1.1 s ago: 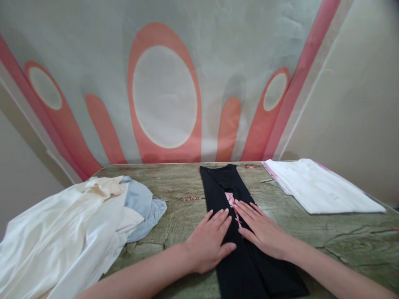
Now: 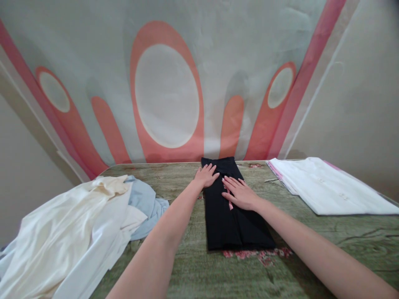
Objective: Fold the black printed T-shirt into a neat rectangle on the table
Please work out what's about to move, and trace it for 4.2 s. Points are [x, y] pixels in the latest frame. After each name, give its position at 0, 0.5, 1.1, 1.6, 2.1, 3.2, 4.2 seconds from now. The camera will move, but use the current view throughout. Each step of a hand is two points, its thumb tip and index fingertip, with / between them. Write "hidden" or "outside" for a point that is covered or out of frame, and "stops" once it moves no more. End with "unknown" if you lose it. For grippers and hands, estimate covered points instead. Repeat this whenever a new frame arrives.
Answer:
black printed T-shirt: [231, 206] [232, 206] [231, 206] [232, 208] [233, 209] [231, 207] [231, 220]
left hand: [219, 174]/[215, 166] [219, 177]/[220, 169] [216, 177]/[216, 169] [213, 192]/[213, 179] [215, 191]/[213, 179] [215, 191]/[213, 180] [232, 234]/[230, 208]
right hand: [224, 195]/[222, 181] [217, 206]/[214, 190] [231, 242]/[218, 217] [211, 192]/[212, 180] unknown

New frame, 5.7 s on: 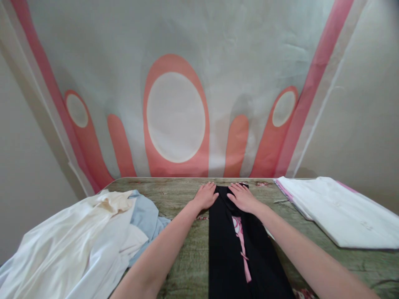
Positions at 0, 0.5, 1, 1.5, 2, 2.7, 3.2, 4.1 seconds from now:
left hand: [219, 194]/[217, 186] [219, 195]/[219, 188] [220, 197]/[218, 189] [221, 196]/[218, 185] [233, 191]/[233, 189] [238, 191]/[238, 191] [242, 201]/[240, 197] [241, 203]/[241, 204]
right hand: [229, 195]/[229, 188] [228, 199]/[228, 189] [224, 191]/[218, 186] [243, 188]/[242, 186] [257, 185]/[255, 181] [258, 184]/[257, 179] stops

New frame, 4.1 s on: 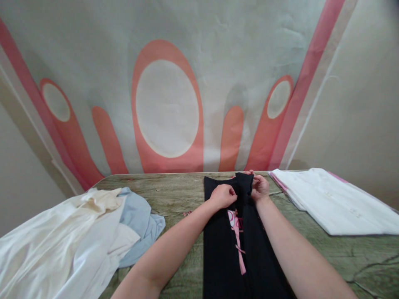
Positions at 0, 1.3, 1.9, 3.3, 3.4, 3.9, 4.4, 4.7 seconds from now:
left hand: [236, 197]/[235, 198] [213, 186]/[216, 183] [219, 184]/[219, 176] [227, 206]/[228, 203] [227, 204]/[228, 203] [224, 203]/[228, 203] [219, 202]/[223, 200] [221, 208]/[228, 206]
right hand: [254, 177]/[253, 171] [237, 179]/[235, 169] [233, 183]/[230, 179] [235, 195]/[228, 190] [234, 203]/[228, 195] [233, 214]/[227, 197] [235, 214]/[228, 199] [236, 215]/[228, 205]

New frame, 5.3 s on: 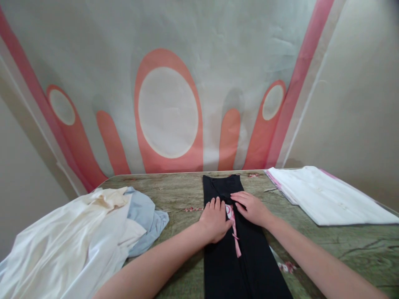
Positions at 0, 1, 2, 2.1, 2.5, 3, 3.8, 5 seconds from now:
left hand: [235, 221]/[226, 203] [232, 251]/[233, 223] [216, 246]/[227, 228] [219, 241]/[222, 217] [218, 230]/[217, 205] [208, 182]/[201, 175] [203, 176]/[202, 172] unknown

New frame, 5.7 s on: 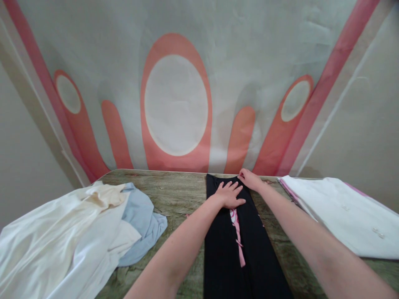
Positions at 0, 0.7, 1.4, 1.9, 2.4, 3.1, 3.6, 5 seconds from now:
black printed T-shirt: [238, 239] [239, 238] [236, 239] [239, 239] [240, 243] [247, 249] [252, 259] [237, 198]
left hand: [247, 201]/[244, 188] [221, 183]/[223, 176] [215, 191]/[209, 175] [203, 179]/[204, 179] [207, 179]/[206, 178] [229, 216]/[236, 205] [221, 296]/[233, 258] [218, 173]/[224, 173]
right hand: [239, 177]/[240, 176] [236, 189]/[237, 180] [207, 252]/[202, 218] unknown

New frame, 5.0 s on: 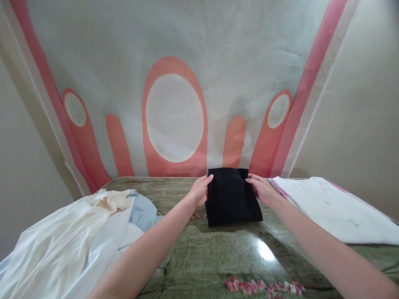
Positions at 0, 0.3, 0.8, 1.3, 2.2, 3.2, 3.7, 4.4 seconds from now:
left hand: [215, 176]/[219, 176] [211, 184]/[214, 184] [210, 187]/[210, 183] [205, 188]/[200, 177] [211, 186]/[210, 177] [239, 205]/[240, 196] [238, 206]/[240, 196] [234, 221]/[235, 202]
right hand: [245, 181]/[242, 177] [236, 183]/[233, 182] [235, 184]/[233, 185] [237, 186]/[237, 184] [238, 184]/[239, 183] [250, 210]/[246, 199] [253, 213]/[253, 206] [247, 226]/[244, 206]

